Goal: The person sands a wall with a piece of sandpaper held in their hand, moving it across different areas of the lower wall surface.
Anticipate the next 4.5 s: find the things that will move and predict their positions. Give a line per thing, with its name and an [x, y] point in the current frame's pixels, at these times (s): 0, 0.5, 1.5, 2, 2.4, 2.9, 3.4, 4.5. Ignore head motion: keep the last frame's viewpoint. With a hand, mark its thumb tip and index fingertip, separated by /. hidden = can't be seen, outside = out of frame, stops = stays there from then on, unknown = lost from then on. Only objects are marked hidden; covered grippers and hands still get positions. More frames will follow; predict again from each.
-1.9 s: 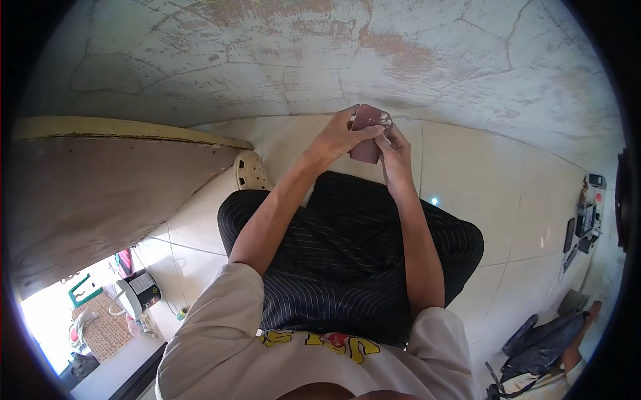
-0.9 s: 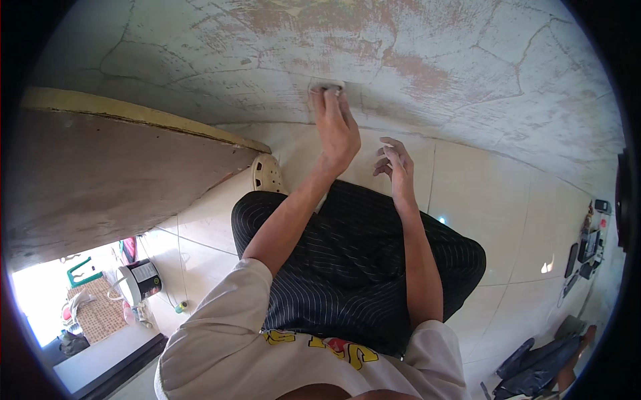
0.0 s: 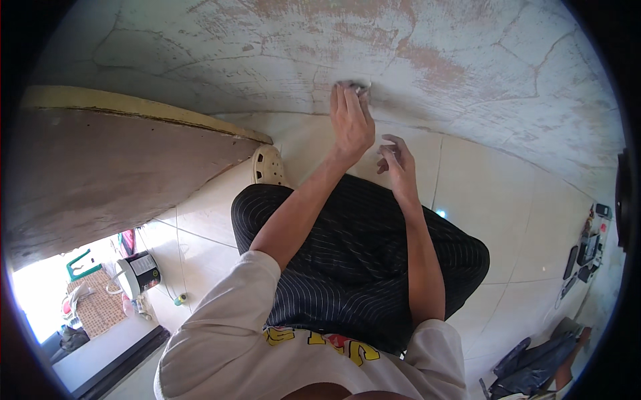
right hand: [382, 146]/[382, 136] [382, 147]/[383, 138] [374, 152]/[379, 141] [372, 153]/[378, 142] [373, 156]/[379, 144] stops

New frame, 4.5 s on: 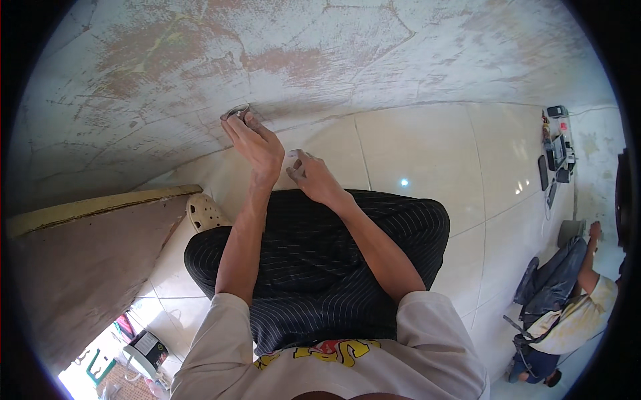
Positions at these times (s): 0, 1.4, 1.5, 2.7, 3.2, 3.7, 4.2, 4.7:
reddish-brown sandpaper: [238, 116] [243, 114] [245, 117] [227, 111] [225, 111] [231, 114] [232, 117] [283, 110]
left hand: [250, 112]/[249, 113] [253, 111]/[250, 112] [253, 113]/[250, 115] [244, 109]/[243, 112] [244, 109]/[244, 111] [245, 111]/[244, 111] [245, 110]/[243, 110] [284, 109]/[282, 106]
right hand: [290, 168]/[294, 154] [291, 167]/[293, 152] [289, 168]/[290, 153] [293, 170]/[295, 157] [291, 169]/[293, 156] [292, 172]/[293, 158] [293, 169]/[295, 157] [309, 140]/[316, 132]

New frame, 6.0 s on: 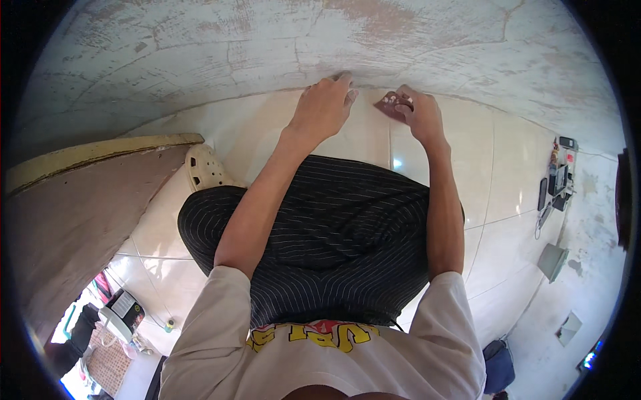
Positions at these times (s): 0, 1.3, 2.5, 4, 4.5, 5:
reddish-brown sandpaper: [394, 106] [404, 117] [381, 139] [380, 122] [379, 105] [395, 105]
left hand: [354, 91]/[345, 81] [355, 91]/[345, 84] [349, 92]/[338, 85] [341, 108]/[329, 104] [331, 101]/[313, 102] [343, 113]/[326, 112]
right hand: [400, 107]/[401, 96] [416, 108]/[417, 104] [384, 130]/[385, 124] [377, 114]/[373, 104] [375, 105]/[376, 97] [393, 99]/[397, 89]

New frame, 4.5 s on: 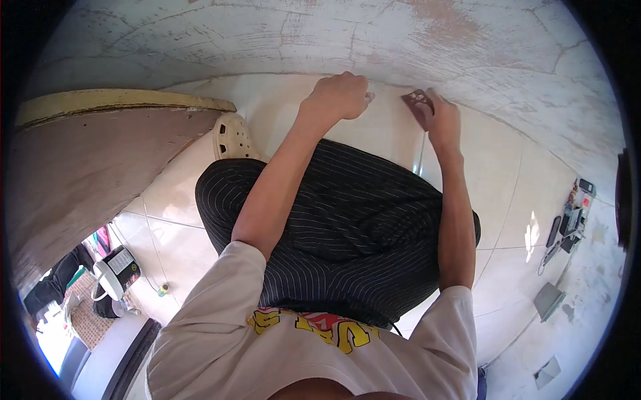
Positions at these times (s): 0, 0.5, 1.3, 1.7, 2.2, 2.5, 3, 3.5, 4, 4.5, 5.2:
reddish-brown sandpaper: [419, 108] [434, 111] [267, 94] [277, 109] [306, 100] [309, 91] [327, 106] [348, 119] [339, 98] [369, 90] [398, 106]
left hand: [373, 95]/[354, 92] [382, 109]/[365, 105] [435, 148]/[417, 147] [430, 142]/[413, 142] [427, 138]/[409, 139] [429, 139]/[411, 141] [438, 147]/[424, 146] [438, 149]/[421, 147] [441, 133]/[425, 132] [453, 180]/[436, 171] [430, 201]/[416, 186]
right hand: [415, 107]/[417, 100] [433, 105]/[438, 96] [270, 87]/[275, 78] [275, 100]/[284, 93] [306, 86]/[315, 84] [305, 90]/[312, 82] [326, 102]/[328, 93] [346, 115]/[347, 107] [331, 99]/[324, 90] [374, 90]/[372, 83] [403, 104]/[397, 98]

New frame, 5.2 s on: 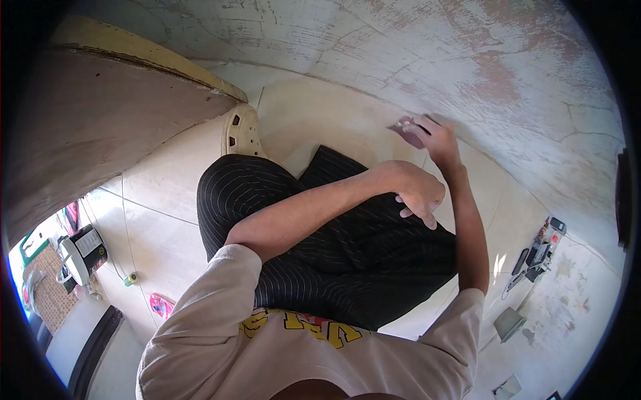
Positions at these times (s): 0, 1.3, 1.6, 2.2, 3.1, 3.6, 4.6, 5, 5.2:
reddish-brown sandpaper: [409, 131] [449, 159] [425, 167] [449, 208] [465, 227] [462, 193] [465, 171] [457, 201] [460, 200]
left hand: [427, 225]/[414, 209] [414, 225]/[399, 212] [415, 223]/[399, 209] [413, 220]/[396, 206] [413, 211]/[395, 197] [409, 208]/[393, 195] [408, 203]/[389, 189] [402, 199]/[385, 186] [403, 199]/[385, 186]
right hand: [414, 130]/[410, 123] [447, 155]/[449, 147] [432, 163]/[430, 158] [452, 201]/[453, 197] [472, 222]/[472, 224] [469, 191]/[469, 196] [469, 162]/[469, 168] [466, 193]/[465, 193] [470, 196]/[467, 194]

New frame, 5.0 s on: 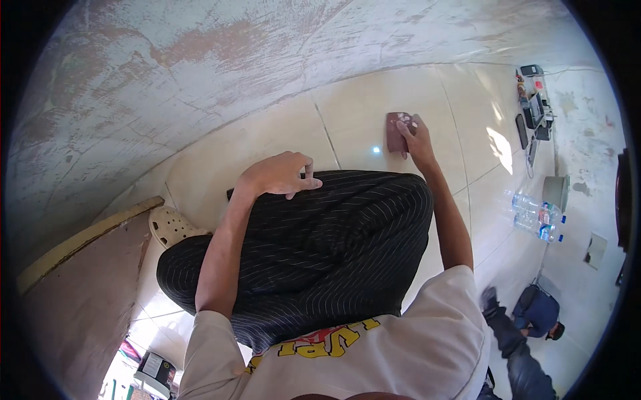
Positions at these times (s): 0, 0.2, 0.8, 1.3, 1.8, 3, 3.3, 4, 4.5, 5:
reddish-brown sandpaper: [399, 132] [402, 129] [404, 129] [420, 115] [391, 85] [411, 83] [421, 95] [421, 101] [415, 101] [348, 58]
left hand: [322, 182]/[302, 181] [323, 181]/[303, 181] [319, 180]/[301, 179] [317, 180]/[298, 179] [317, 181]/[298, 179] [315, 182]/[296, 180] [318, 179]/[301, 176] [316, 178]/[296, 177] [313, 172]/[295, 171] [291, 177]/[282, 170]
right hand: [401, 119]/[401, 119] [408, 119]/[405, 118] [409, 118]/[415, 127] [424, 105]/[429, 116] [398, 79]/[405, 87] [412, 75]/[421, 85] [424, 89]/[428, 98] [421, 90]/[427, 100] [413, 86]/[419, 97] [353, 40]/[352, 43]

